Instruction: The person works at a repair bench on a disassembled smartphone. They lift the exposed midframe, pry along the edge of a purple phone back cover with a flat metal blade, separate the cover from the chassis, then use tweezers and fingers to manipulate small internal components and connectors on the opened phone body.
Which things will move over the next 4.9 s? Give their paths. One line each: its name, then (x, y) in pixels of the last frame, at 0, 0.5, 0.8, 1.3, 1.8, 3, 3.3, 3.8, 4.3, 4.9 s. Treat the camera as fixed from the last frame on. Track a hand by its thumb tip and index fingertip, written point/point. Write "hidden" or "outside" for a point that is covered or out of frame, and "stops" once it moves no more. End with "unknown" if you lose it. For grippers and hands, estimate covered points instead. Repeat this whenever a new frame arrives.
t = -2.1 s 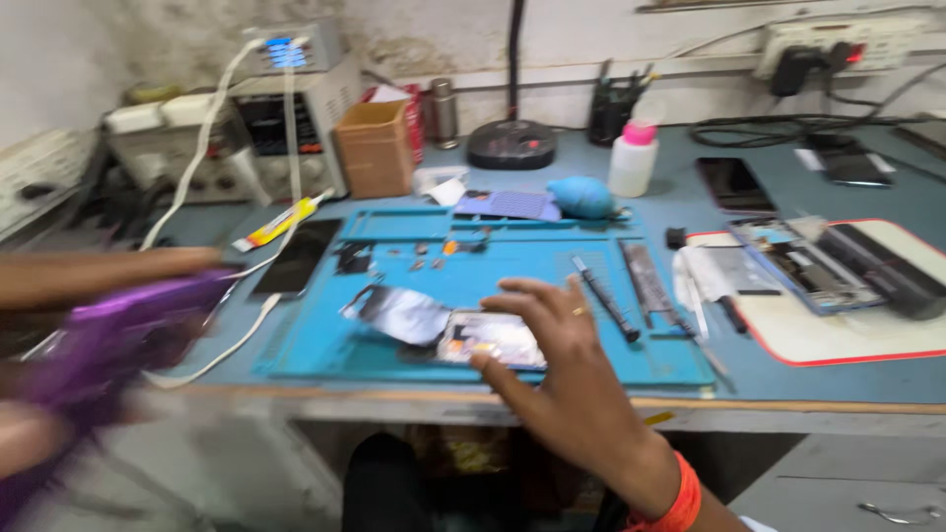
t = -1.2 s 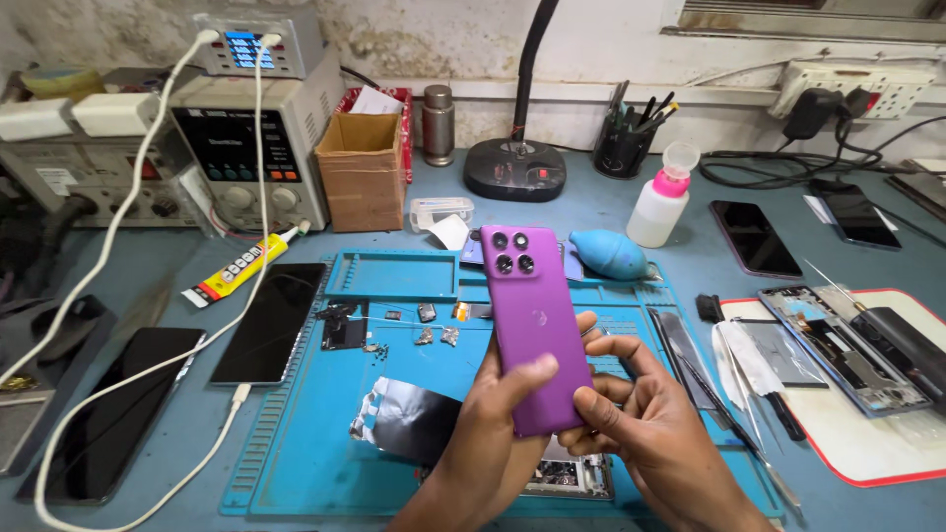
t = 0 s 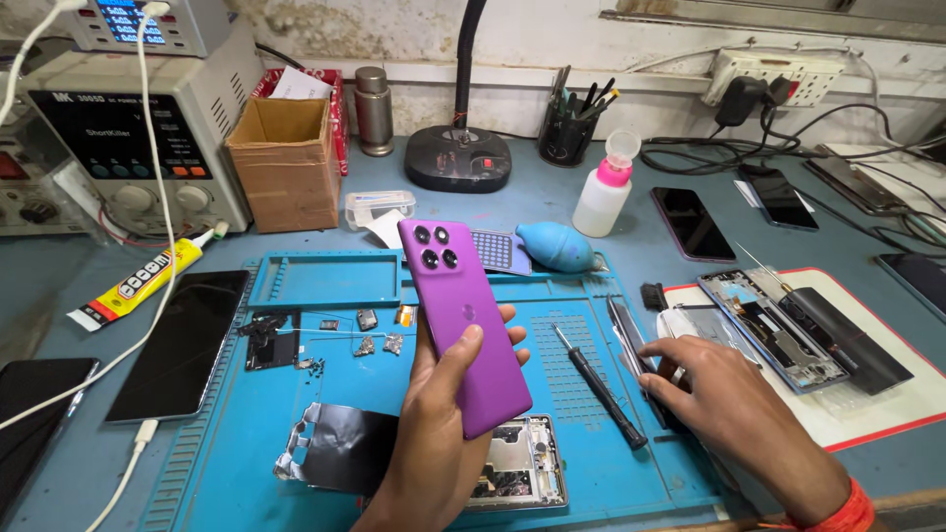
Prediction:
purple smartphone: (464, 325) (434, 309) (404, 308) (377, 297) (373, 283) (390, 252) (399, 258) (401, 288) (391, 280) (389, 285)
flat metal pry blade: (630, 337) (623, 328) (628, 329) (617, 317) hidden (550, 206) (542, 230) (586, 326) (587, 334) (586, 335)
left hand: (470, 327)/(480, 293) (437, 310)/(452, 278) (405, 308)/(421, 270) (374, 295)/(402, 266) (362, 274)/(396, 246) (368, 237)/(390, 211) (377, 239)/(400, 213) (369, 266)/(403, 240) (307, 258)/(419, 237) (308, 267)/(423, 245)
right hand: (635, 379)/(640, 346) (624, 360)/(631, 319) (623, 354)/(633, 310) (599, 330)/(617, 296) (600, 307)/(596, 272) (499, 215)/(490, 223) (487, 253)/(490, 237) (510, 321)/(508, 310) (511, 331)/(509, 322) (509, 337)/(501, 330)

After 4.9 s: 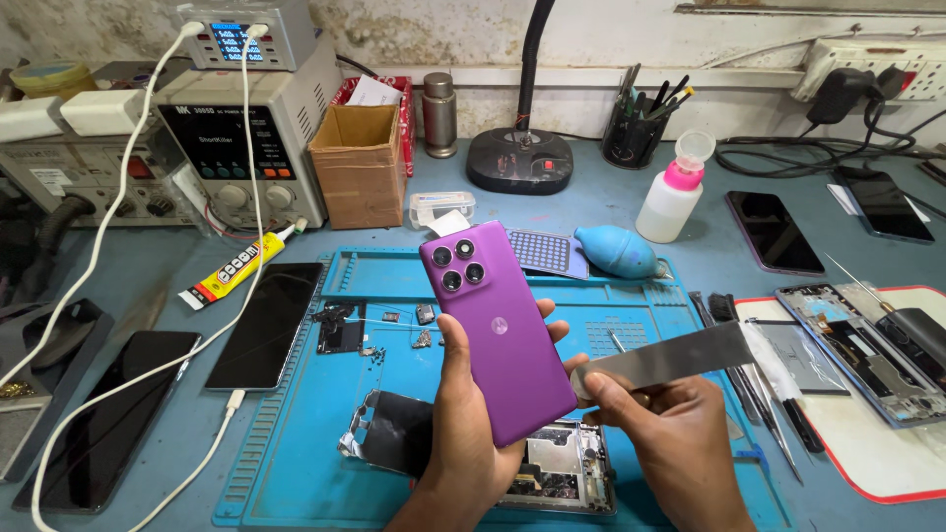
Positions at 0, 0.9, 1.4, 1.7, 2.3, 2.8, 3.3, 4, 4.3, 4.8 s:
purple smartphone: (498, 332) (476, 336) (476, 341) (472, 342) (466, 333) (479, 339) (471, 344) (455, 347) (468, 343) (460, 349)
flat metal pry blade: (662, 364) (646, 362) (651, 370) (654, 369) (642, 354) (643, 352) (655, 362) (665, 427) (674, 395) (665, 413)
left hand: (436, 317)/(525, 295) (409, 332)/(499, 301) (405, 339)/(498, 303) (404, 344)/(492, 302) (392, 338)/(481, 291) (393, 328)/(496, 296) (390, 346)/(499, 306) (380, 373)/(471, 304) (387, 353)/(483, 296) (385, 361)/(490, 308)
right hand: (598, 381)/(589, 372) (588, 383)/(577, 380) (594, 388)/(581, 384) (594, 387)/(580, 383) (595, 376)/(574, 395) (585, 383)/(563, 395) (579, 381)/(567, 414) (578, 380)/(566, 433) (612, 365)/(593, 401) (585, 377)/(568, 414)

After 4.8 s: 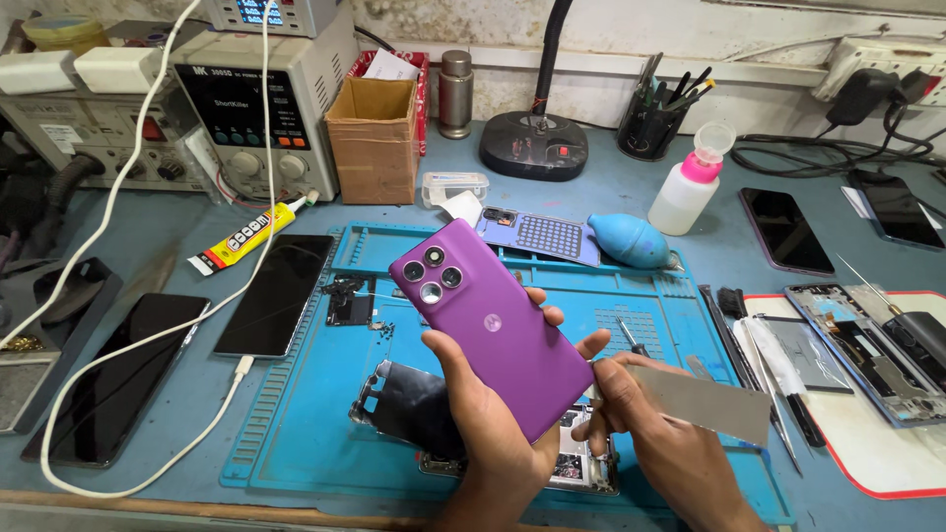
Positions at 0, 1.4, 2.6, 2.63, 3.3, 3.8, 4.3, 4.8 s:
purple smartphone: (492, 328) (497, 318) (573, 283) (573, 283) (563, 295) (555, 300) stops
flat metal pry blade: (684, 400) (695, 417) (606, 165) (611, 160) (704, 210) (703, 235) (692, 248) (686, 270)
left hand: (421, 336)/(522, 291) (444, 341)/(505, 269) (597, 285)/(566, 199) (597, 282)/(565, 198) (593, 289)/(601, 206) (565, 293)/(570, 231) (562, 294)/(563, 233) (558, 290)/(560, 235)
right hand: (608, 363)/(588, 397) (608, 379)/(591, 381) (582, 219)/(587, 210) (581, 221)/(584, 206) (612, 241)/(610, 231) (612, 254)/(610, 238) (604, 258)/(602, 246) (601, 272)/(597, 261)

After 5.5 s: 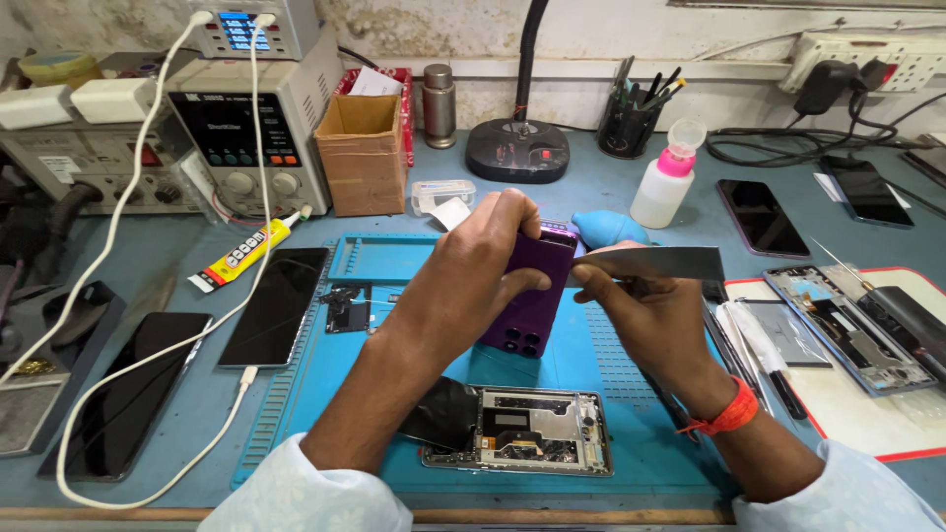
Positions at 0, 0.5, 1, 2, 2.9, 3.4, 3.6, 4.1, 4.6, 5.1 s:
flat metal pry blade: (650, 265) (671, 177) (613, 333) stops
left hand: (547, 278)/(527, 227) (540, 258)/(537, 231) (547, 248)/(542, 223) (578, 297)/(551, 226) (554, 288)/(550, 252) (544, 283)/(539, 255) (539, 280)/(530, 246) (532, 283)/(524, 250) (521, 280)/(515, 238) (527, 312)/(467, 182)
right hand: (582, 273)/(577, 264) (646, 209)/(629, 215) (594, 275)/(600, 246) (569, 242)/(550, 253) (559, 246)/(561, 265) (553, 238)/(549, 260) (543, 250)/(533, 265) (550, 244)/(541, 252) (543, 242)/(538, 250) (540, 240)/(538, 251)

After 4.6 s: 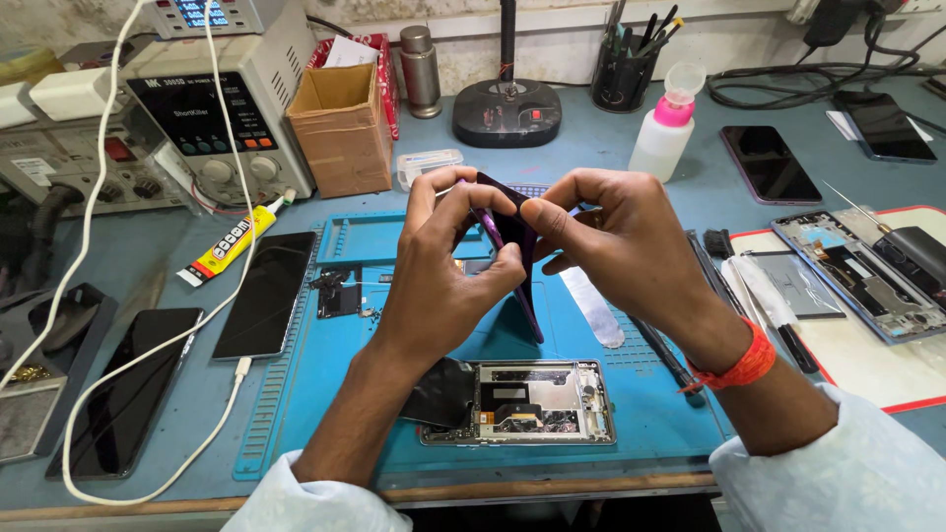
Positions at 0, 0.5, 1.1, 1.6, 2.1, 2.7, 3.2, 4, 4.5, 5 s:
purple smartphone: (510, 260) (505, 256) (511, 248) (503, 246) (502, 244) (486, 242) stops
left hand: (512, 253)/(502, 208) (522, 285)/(449, 152) (523, 282)/(462, 147) (509, 276)/(462, 148) (506, 273)/(454, 149) (485, 259)/(437, 149) (480, 259)/(433, 146) (481, 260)/(434, 149) (479, 263)/(432, 149) (490, 255)/(442, 155)
right hand: (532, 211)/(529, 219) (528, 208)/(528, 220) (543, 188)/(539, 201) (540, 188)/(537, 203) (524, 198)/(525, 208) (504, 240)/(500, 243) (507, 233)/(504, 245) (511, 232)/(505, 246) (512, 235)/(506, 247) (500, 248)/(497, 251)

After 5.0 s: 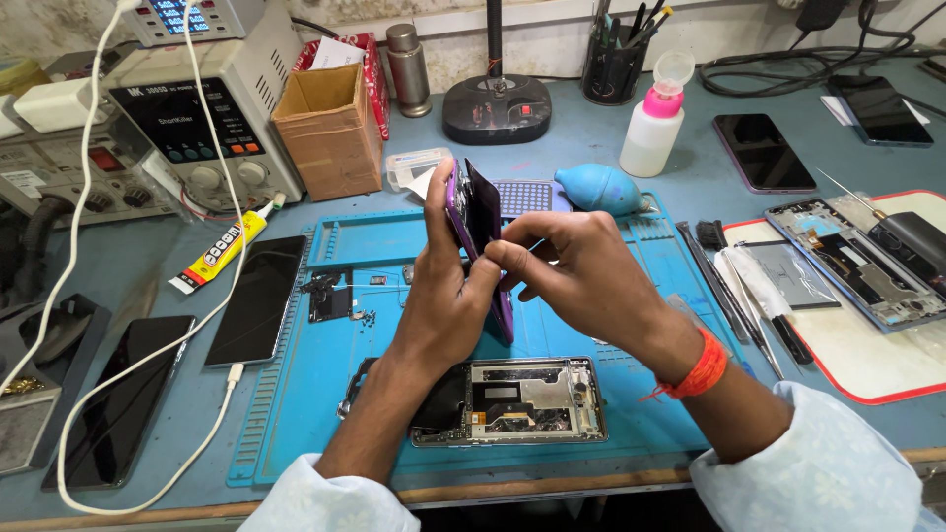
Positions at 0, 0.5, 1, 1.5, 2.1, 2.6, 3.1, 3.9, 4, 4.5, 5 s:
purple smartphone: (479, 245) (471, 248) (483, 259) (487, 258) (482, 257) (477, 256) (477, 256) (476, 251) (471, 250) (460, 246) (457, 243)
flat metal pry blade: (589, 296) (589, 296) (574, 298) (582, 298) (580, 300) (575, 247) (574, 253) (571, 264) (570, 274) (579, 265) (567, 228)
left hand: (487, 256)/(437, 161) (480, 249)/(436, 159) (496, 262)/(468, 211) (507, 260)/(476, 212) (498, 258)/(467, 210) (493, 259)/(462, 211) (493, 259)/(462, 211) (498, 263)/(452, 190) (494, 260)/(446, 186) (476, 257)/(401, 146) (478, 246)/(401, 157)
right hand: (496, 250)/(494, 253) (560, 276)/(580, 247) (569, 295)/(565, 246) (574, 303)/(579, 252) (578, 311)/(578, 249) (578, 239)/(573, 210) (613, 318)/(642, 309) (579, 270)/(585, 214) (573, 273)/(581, 252) (577, 291)/(588, 278) (563, 260)/(571, 204)

